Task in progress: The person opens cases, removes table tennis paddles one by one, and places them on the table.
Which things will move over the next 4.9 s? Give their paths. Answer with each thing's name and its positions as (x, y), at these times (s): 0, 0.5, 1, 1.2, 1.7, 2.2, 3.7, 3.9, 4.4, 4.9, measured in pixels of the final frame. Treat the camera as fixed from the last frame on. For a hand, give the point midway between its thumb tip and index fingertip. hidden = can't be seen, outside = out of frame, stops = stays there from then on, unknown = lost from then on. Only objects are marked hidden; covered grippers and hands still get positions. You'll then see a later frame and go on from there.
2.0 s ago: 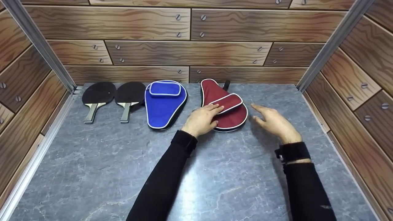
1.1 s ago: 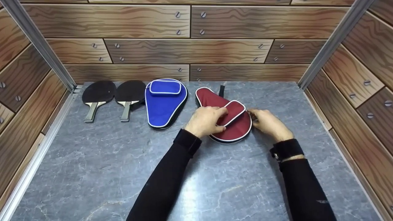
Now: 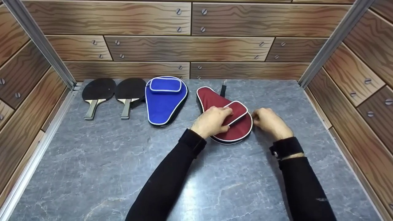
dark red paddle case: (227, 117) (226, 114) (220, 110) (220, 109) (220, 109) (220, 110) (229, 119) stops
left hand: (234, 124) (234, 120) (228, 115) (228, 115) (228, 115) (228, 115) (240, 123) (233, 118) (223, 121) (224, 119)
right hand: (256, 124) (259, 123) (253, 125) (253, 128) (252, 131) (252, 135) (267, 127) (267, 125) stops

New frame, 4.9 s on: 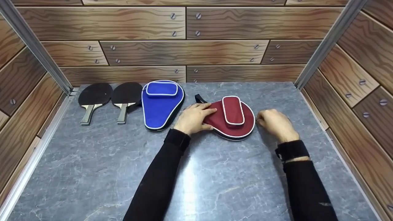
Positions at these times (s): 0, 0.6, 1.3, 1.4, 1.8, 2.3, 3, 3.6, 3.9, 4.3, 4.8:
dark red paddle case: (225, 118) (224, 116) (223, 114) (223, 114) (223, 114) (223, 113) (224, 112) (224, 115) (223, 119) (222, 119) (219, 125)
left hand: (220, 122) (220, 119) (219, 118) (219, 118) (219, 118) (219, 118) (220, 119) (225, 128) (226, 133) (220, 133) (227, 137)
right hand: (263, 124) (260, 125) (258, 129) (257, 131) (255, 134) (249, 136) (252, 130) (260, 124) (258, 123) (255, 123) (250, 123)

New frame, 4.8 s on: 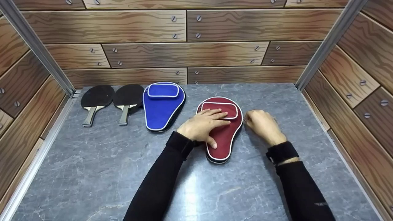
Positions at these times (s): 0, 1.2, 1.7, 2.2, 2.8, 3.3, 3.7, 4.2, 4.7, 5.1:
dark red paddle case: (220, 126) (217, 124) (215, 122) (212, 119) (212, 119) (212, 118) (214, 117) (216, 114) (218, 110) (218, 110)
left hand: (228, 138) (225, 134) (223, 131) (222, 128) unknown
right hand: (251, 124) (246, 126) (241, 129) (237, 133) (239, 144) (238, 150) (242, 145) (251, 136) (257, 126) (256, 128)

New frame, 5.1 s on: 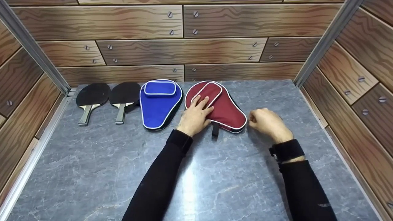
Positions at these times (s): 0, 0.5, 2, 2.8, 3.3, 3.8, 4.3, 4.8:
dark red paddle case: (216, 107) (216, 107) (215, 108) (213, 110) (211, 111) (208, 112) stops
left hand: (218, 117) (218, 117) (218, 117) (219, 119) (219, 118) (227, 129) (226, 128) (225, 114)
right hand: (254, 125) (254, 131) (239, 123) (236, 121) (230, 128) (234, 126) (232, 132) (231, 135)

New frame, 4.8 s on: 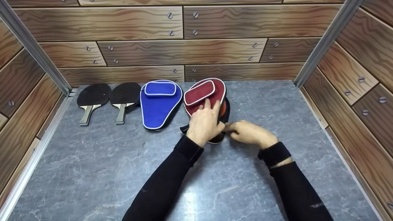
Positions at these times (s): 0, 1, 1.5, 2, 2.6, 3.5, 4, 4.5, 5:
dark red paddle case: (207, 110) (204, 115) (198, 114) (192, 116) (189, 121) (188, 121) (188, 121) (188, 121) hidden
left hand: (225, 115) (197, 94) (185, 96) (177, 110) (180, 126) stops
right hand: (231, 135) (231, 135) (231, 136) (230, 137) (230, 137) (209, 132) (211, 134) (212, 127) (216, 118)

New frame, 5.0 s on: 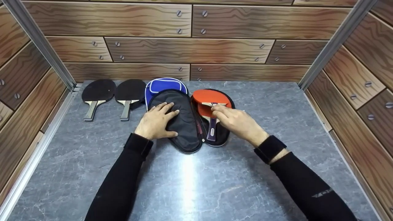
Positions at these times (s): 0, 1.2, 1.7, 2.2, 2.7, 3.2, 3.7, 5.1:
red paddle with purple handle: (212, 101) (241, 84) (254, 84) (263, 84) (270, 87) (274, 88) (278, 89) (285, 94)
right hand: (222, 117) (251, 102) (266, 101) (275, 99) (282, 100) (285, 100) (288, 102) (291, 113)

